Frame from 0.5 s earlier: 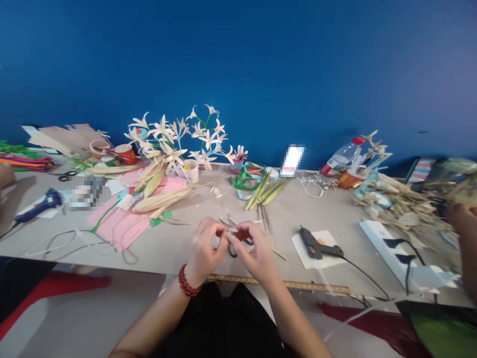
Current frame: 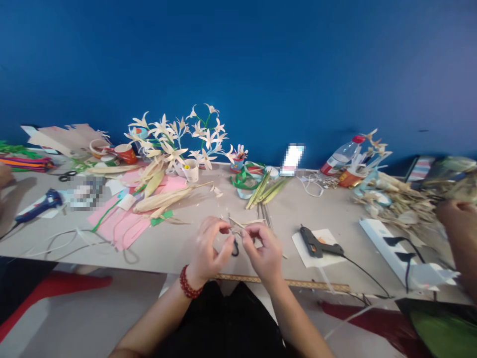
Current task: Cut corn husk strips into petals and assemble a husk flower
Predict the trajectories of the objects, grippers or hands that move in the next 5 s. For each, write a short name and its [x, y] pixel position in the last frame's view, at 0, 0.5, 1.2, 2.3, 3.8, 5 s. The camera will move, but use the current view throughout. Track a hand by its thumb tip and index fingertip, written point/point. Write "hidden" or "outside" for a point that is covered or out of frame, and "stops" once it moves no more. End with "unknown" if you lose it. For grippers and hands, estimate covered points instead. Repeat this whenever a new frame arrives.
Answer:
left hand: [228, 235]/[230, 231] [231, 233]/[233, 231] [231, 235]/[234, 241] [232, 236]/[234, 243] [238, 233]/[239, 239] [234, 235]/[236, 240]
right hand: [245, 233]/[245, 236] [250, 231]/[250, 234] [255, 231]/[254, 236] [253, 229]/[252, 234] [245, 234]/[242, 232] [243, 237]/[240, 239]

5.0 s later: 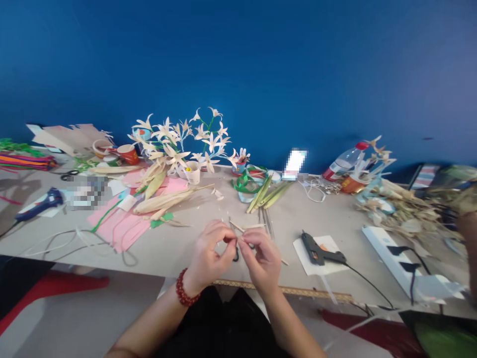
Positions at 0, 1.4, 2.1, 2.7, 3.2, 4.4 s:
left hand: [235, 240]/[237, 245] [235, 243]/[236, 249] [234, 245]/[234, 255] [234, 244]/[233, 254] [231, 243]/[231, 253] [233, 238]/[231, 245]

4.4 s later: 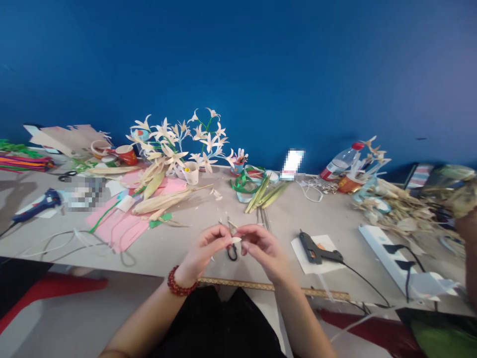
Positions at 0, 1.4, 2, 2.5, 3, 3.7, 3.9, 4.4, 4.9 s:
small cream husk petal: [236, 240] [237, 240] [235, 239] [229, 235] [220, 198] stops
black-handled scissors: [233, 247] [233, 247] [233, 247] [233, 247] [237, 245] [244, 230] stops
thin wooden stick: [256, 243] [256, 243] [256, 243] [256, 243] [256, 243] [266, 236] [262, 237] stops
left hand: [230, 237]/[229, 244] [230, 240]/[235, 240] [228, 238]/[233, 241] [224, 238]/[229, 239] [219, 192]/[220, 194] [183, 226]/[189, 227] [190, 231]/[196, 231] [232, 252]/[243, 237] [231, 251]/[242, 235]
right hand: [244, 242]/[240, 235] [243, 247]/[241, 248] [241, 241]/[241, 245] [235, 240]/[233, 243] [235, 252]/[234, 232] [246, 238]/[242, 223] [240, 242]/[239, 226] [261, 226]/[257, 228] [260, 223]/[257, 224]

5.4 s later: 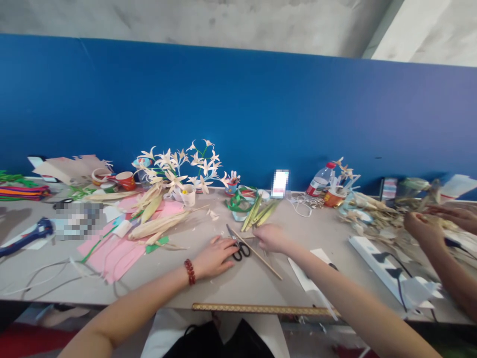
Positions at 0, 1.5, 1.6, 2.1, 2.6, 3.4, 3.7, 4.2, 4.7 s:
bunch of green corn husks: [259, 212] [265, 209] [266, 207] [274, 206] [281, 203] [77, 178] [144, 204] stops
left hand: [233, 263]/[241, 250] [270, 220]/[260, 208] [270, 219]/[261, 207] [268, 215]/[268, 208] [265, 213]/[270, 208] [101, 209]/[92, 205] [136, 218]/[132, 216] unknown
right hand: [261, 241]/[257, 240] [240, 256]/[235, 254] [240, 256]/[235, 254] [239, 254]/[235, 254] [239, 254]/[235, 253] [239, 253]/[235, 253] [239, 253]/[235, 253] [240, 253]/[235, 253] [248, 249]/[244, 249]

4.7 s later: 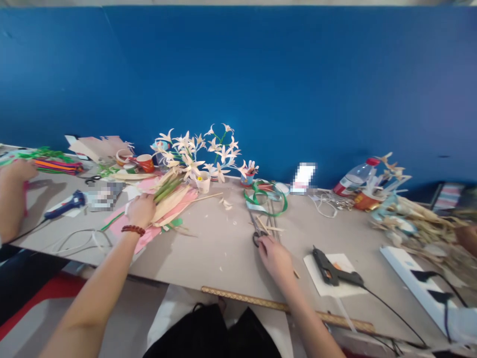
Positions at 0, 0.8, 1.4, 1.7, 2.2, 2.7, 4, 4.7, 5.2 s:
bunch of green corn husks: [165, 188] [160, 197] stops
single green corn husk: hidden [156, 208] [236, 224] [240, 215] [241, 218] [237, 216] [234, 222] [235, 222] [197, 225]
left hand: [156, 201]/[155, 199] [145, 216]/[146, 210] [235, 226]/[235, 229] [238, 224]/[236, 227] [235, 220]/[237, 228] [235, 221]/[238, 232] [235, 230]/[235, 227] [234, 230]/[234, 228] [205, 235]/[202, 233]
right hand: [263, 245]/[258, 244] [241, 233]/[239, 234] [238, 221]/[241, 225] [239, 221]/[240, 225] [241, 225]/[242, 229] [240, 223]/[244, 230] [237, 232]/[241, 233] [239, 233]/[242, 235] [274, 216]/[274, 217]

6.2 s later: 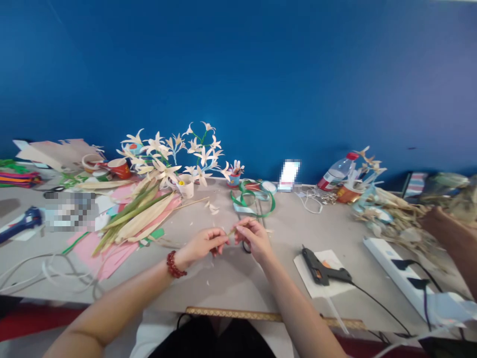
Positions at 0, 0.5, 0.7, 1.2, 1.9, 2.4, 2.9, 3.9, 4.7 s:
thin pale green husk strip: [230, 234] [226, 238] [225, 240] [221, 249] stops
left hand: [230, 236]/[229, 245] [224, 238]/[225, 242] [222, 240]/[223, 243] [214, 248]/[218, 249] [210, 247]/[220, 245] [210, 246]/[219, 245] [212, 246]/[218, 246] [214, 247]/[216, 252] [202, 244]/[206, 249]
right hand: [239, 227]/[241, 227] [236, 233]/[232, 238] [226, 247]/[226, 246] [228, 251]/[229, 256] [230, 246]/[229, 259] [229, 248]/[231, 257] [228, 249]/[229, 254] [223, 255]/[225, 247] [250, 235]/[256, 261]

